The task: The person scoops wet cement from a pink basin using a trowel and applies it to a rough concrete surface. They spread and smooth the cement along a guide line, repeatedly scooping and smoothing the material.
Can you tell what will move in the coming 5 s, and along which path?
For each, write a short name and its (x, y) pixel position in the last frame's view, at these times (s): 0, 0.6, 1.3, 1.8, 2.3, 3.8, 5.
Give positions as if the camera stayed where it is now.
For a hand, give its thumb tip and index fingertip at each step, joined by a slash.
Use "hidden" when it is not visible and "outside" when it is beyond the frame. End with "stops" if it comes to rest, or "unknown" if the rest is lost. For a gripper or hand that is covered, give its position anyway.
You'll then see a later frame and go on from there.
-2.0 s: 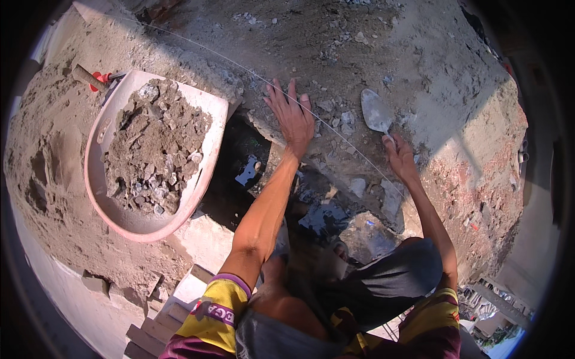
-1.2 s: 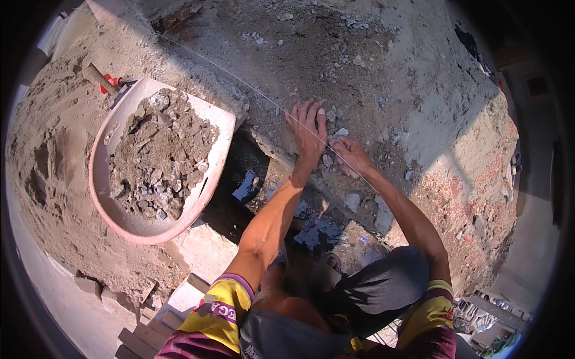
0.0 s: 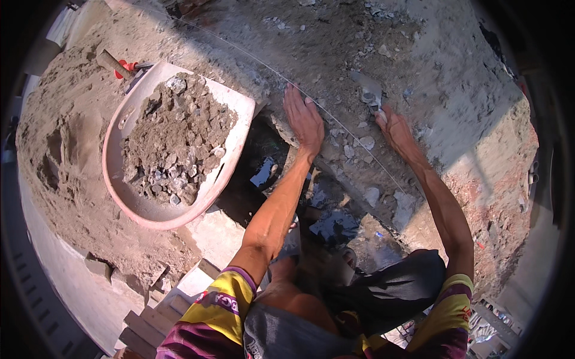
metal trowel with pale handle: (371, 95) (345, 113) (310, 25) (371, 33) (396, 20) (360, 79) (324, 64)
left hand: (308, 99)/(294, 86) (331, 86)/(322, 72) (316, 100)/(296, 86) (317, 98)/(295, 84) (322, 96)/(304, 82) (321, 95)/(298, 84) (326, 96)/(294, 85)
right hand: (376, 113)/(382, 107) (345, 118)/(348, 116) (327, 52)/(332, 42) (376, 71)/(381, 64) (401, 46)/(406, 39) (382, 96)/(382, 86) (349, 78)/(345, 67)

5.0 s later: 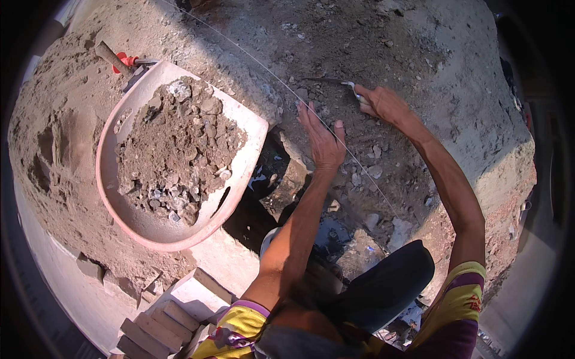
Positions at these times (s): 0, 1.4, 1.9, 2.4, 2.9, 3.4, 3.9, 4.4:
metal trowel with pale handle: (340, 83) (372, 152) (410, 133) (383, 92) (358, 121) (390, 118) (311, 61) (348, 97)
left hand: (339, 120)/(307, 104) (346, 118)/(339, 103) (372, 119)/(355, 97) (317, 121)/(301, 104) (341, 112)/(319, 96) (369, 101)/(345, 74) (312, 123)/(287, 109) (322, 121)/(301, 103)
right hand: (363, 102)/(361, 89) (370, 154)/(369, 147) (415, 139)/(415, 150) (394, 114)/(400, 109) (362, 139)/(365, 129) (395, 125)/(396, 134) (333, 82)/(336, 69) (367, 124)/(370, 113)

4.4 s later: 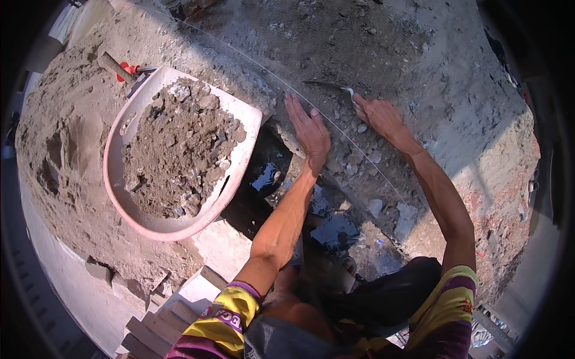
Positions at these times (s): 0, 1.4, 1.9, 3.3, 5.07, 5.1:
metal trowel with pale handle: (338, 86) (381, 88) (407, 148) (306, 51) (446, 216) (447, 216)
left hand: (314, 109)/(293, 95) (335, 70)/(310, 58) (321, 99)/(305, 84) (330, 119)/(323, 102) (304, 137)/(295, 122) (303, 137)/(294, 121)
right hand: (359, 110)/(361, 100) (384, 109)/(393, 100) (411, 170)/(413, 170) (331, 77)/(340, 78) (446, 223)/(441, 230) (450, 226)/(444, 232)

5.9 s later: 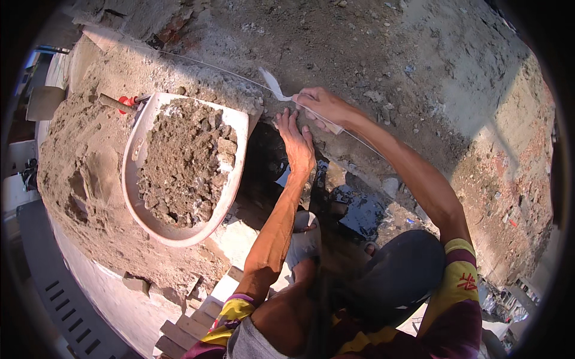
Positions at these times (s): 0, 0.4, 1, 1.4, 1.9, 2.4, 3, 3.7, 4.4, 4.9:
metal trowel with pale handle: (279, 92) (237, 69) (270, 78) (279, 92) (357, 98) (459, 157) (464, 175) (504, 222) (417, 155) (406, 147)
left hand: (306, 126)/(294, 112) (303, 128)/(293, 115) (307, 132)/(297, 117) (309, 125)/(297, 113) (303, 127)/(291, 114) (302, 125)/(291, 111) (304, 126)/(290, 112) (313, 123)/(302, 109) (286, 78)/(272, 65) (262, 68)/(253, 54)
right hand: (295, 98)/(300, 109) (248, 71)/(258, 83) (284, 83)/(294, 95) (300, 95)/(309, 108) (368, 111)/(369, 116) (462, 174)/(459, 177) (469, 188)/(466, 194) (495, 226)/(493, 226) (433, 174)/(437, 168) (419, 169)/(421, 166)

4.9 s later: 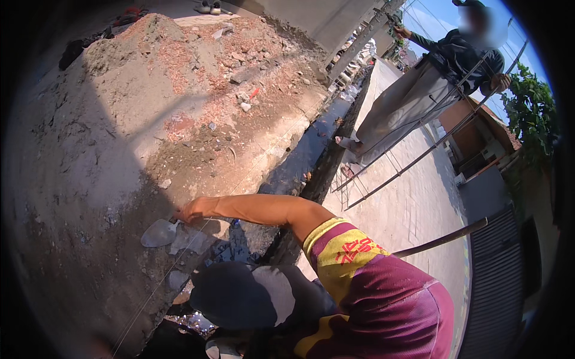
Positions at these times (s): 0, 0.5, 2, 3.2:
metal trowel with pale handle: (163, 232) (170, 227) (109, 260) (384, 247)
left hand: (99, 330)/(88, 331) (117, 336)/(106, 334) outside outside
right hand: (184, 221)/(182, 215) (196, 221)/(190, 213) (115, 256)/(121, 245) (400, 250)/(404, 255)

